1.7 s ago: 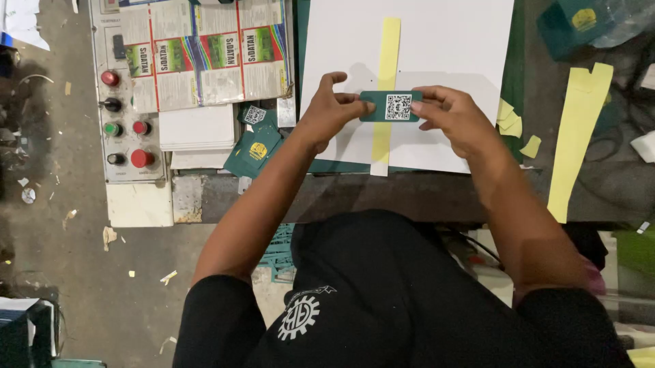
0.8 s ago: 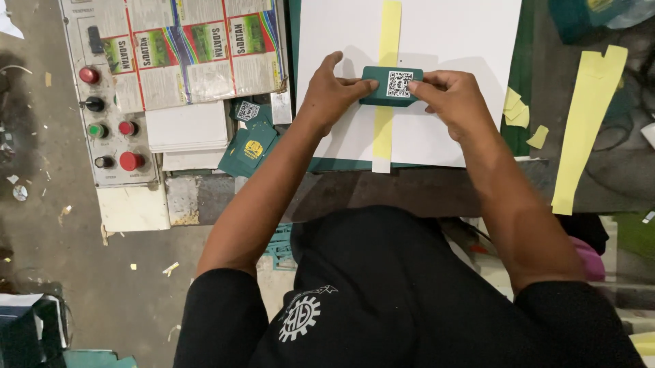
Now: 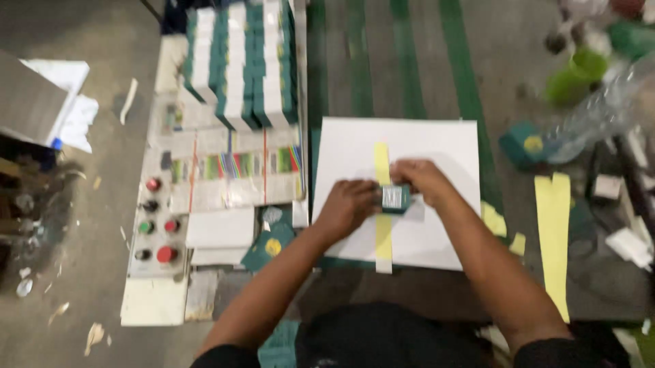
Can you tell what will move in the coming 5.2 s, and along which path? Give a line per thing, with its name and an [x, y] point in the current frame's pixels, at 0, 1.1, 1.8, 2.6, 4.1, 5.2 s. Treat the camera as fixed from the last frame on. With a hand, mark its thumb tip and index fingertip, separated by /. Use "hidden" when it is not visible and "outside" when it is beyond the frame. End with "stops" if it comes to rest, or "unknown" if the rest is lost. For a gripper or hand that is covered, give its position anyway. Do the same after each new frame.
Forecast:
stack of green cards with QR code: [391, 198] [386, 197] [388, 198] [390, 198] [387, 219] [394, 204]
yellow and white paper strip: [383, 217] [378, 214] [386, 197] stops
left hand: [377, 211]/[378, 197] [376, 213]/[375, 187] [377, 210]/[372, 198] [387, 196]/[367, 198] [380, 241]/[362, 201] [391, 211]/[364, 214]
right hand: [397, 167]/[392, 168] [389, 211]/[385, 211] [414, 183]/[406, 190] [404, 199]/[399, 195] [391, 242]/[410, 204] [397, 207]/[413, 212]

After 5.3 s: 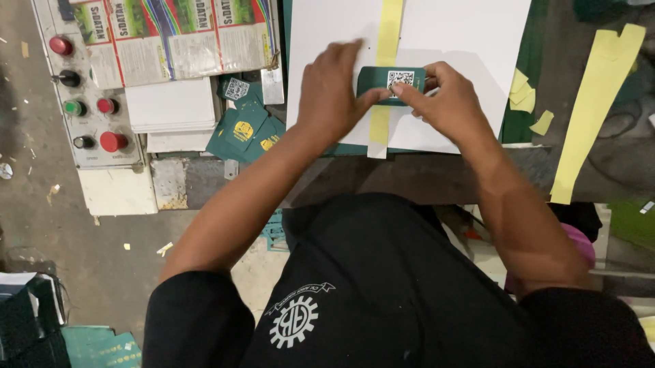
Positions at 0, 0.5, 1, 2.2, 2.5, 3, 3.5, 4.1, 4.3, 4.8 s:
stack of green cards with QR code: [392, 85] [390, 92] [372, 96] [379, 93] [378, 94] [382, 93] [380, 97] [364, 95] [362, 96] [369, 98]
yellow and white paper strip: [387, 61] [387, 61] [366, 123] [373, 115] [372, 115] [374, 106] [371, 127] [366, 101] [363, 95] [367, 96]
left hand: [387, 95]/[359, 45] [372, 113]/[378, 88] [363, 115]/[367, 93] [360, 114]/[368, 92] [365, 115]/[367, 94] [367, 115]/[369, 91] [365, 115]/[368, 92] [359, 113]/[360, 94] [357, 112]/[359, 92] [353, 123]/[353, 91]
right hand: [396, 90]/[418, 82] [407, 30]/[416, 15] [393, 95]/[379, 82] [395, 133]/[381, 108] [377, 116]/[380, 109] [374, 112]/[380, 112] [372, 185]/[371, 159] [364, 108]/[368, 106] [363, 101]/[364, 100] [362, 109]/[374, 50]

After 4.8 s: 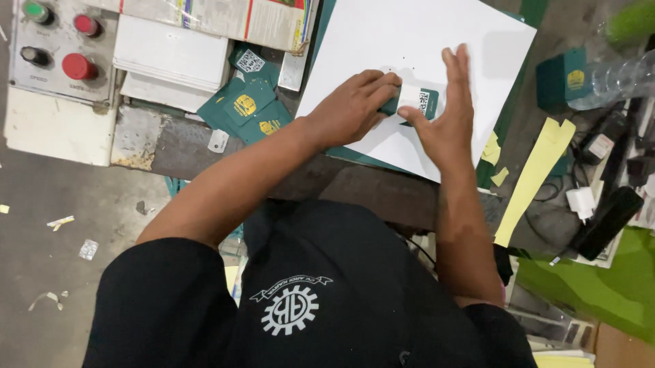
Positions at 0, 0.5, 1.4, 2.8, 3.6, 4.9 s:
stack of green cards with QR code: [409, 101] [409, 97] [440, 114] [377, 160] outside outside
yellow and white paper strip: [409, 98] [411, 96] [439, 124] [383, 152] outside outside
left hand: [380, 120]/[396, 90] [385, 117]/[400, 79] [393, 168]/[385, 131] [345, 151]/[361, 159] outside outside
right hand: [399, 109]/[437, 59] [412, 65]/[411, 68] [423, 128]/[473, 90] [368, 199]/[355, 183] [387, 162]/[397, 141] [384, 157]/[391, 140]

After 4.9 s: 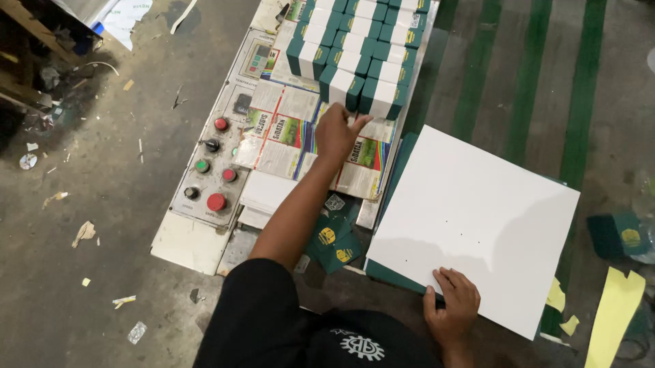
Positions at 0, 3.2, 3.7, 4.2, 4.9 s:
blue BHS Classic printed sheet: hidden hidden hidden outside [359, 97]
left hand: [369, 121]/[344, 121] outside outside outside [379, 149]/[380, 141]

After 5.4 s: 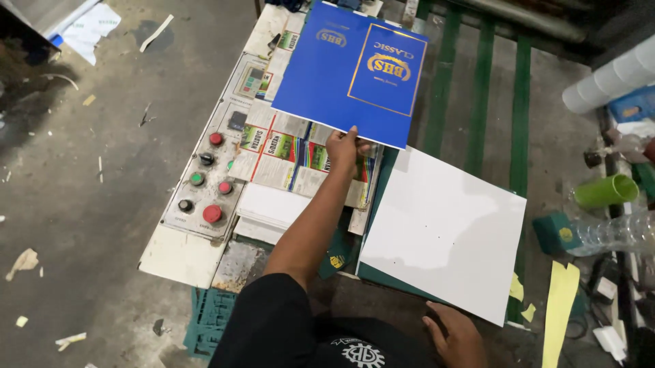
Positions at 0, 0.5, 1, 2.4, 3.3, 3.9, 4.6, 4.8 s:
blue BHS Classic printed sheet: [352, 74] [352, 74] [354, 68] [341, 51] [464, 136] [430, 100] [341, 66] [342, 70]
left hand: [355, 127]/[357, 125] [350, 128]/[351, 126] [358, 116]/[358, 115] [333, 102]/[333, 101] [416, 195]/[413, 198] [394, 137]/[393, 133] [329, 116]/[328, 116] [330, 116]/[330, 115]
right hand: [427, 319]/[431, 304] [423, 322]/[426, 305] [420, 323]/[422, 306] [425, 325]/[429, 309] [497, 288]/[464, 269] [445, 283]/[438, 274] [445, 285]/[446, 279] [447, 287]/[448, 282]

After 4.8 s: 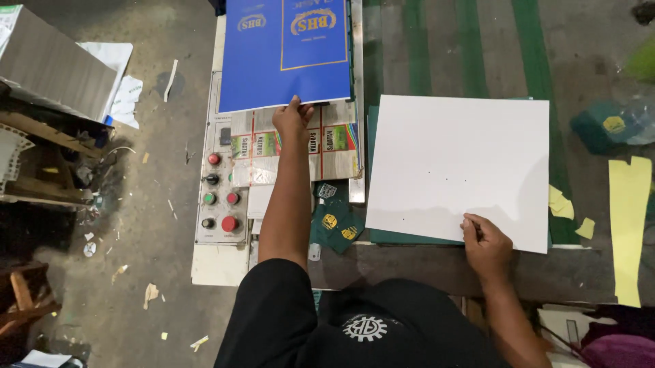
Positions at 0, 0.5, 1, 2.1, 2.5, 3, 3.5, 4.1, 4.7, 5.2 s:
blue BHS Classic printed sheet: [287, 46] [288, 55] [293, 51] [494, 215] [482, 227] [483, 209] stops
left hand: [296, 96]/[296, 94] [294, 94]/[297, 100] [293, 91]/[294, 89] [238, 69]/[243, 66] [216, 66]/[220, 63] [246, 78]/[237, 68] [243, 77]/[233, 61] [243, 45]/[238, 55] [244, 46]/[238, 55] [250, 45]/[244, 55]
right hand: [466, 220]/[467, 214] [468, 222]/[469, 215] [463, 225]/[465, 219] [542, 236]/[576, 222] [517, 212]/[542, 201] [332, 180]/[348, 143] [336, 175]/[346, 151] [342, 172]/[350, 149] stops

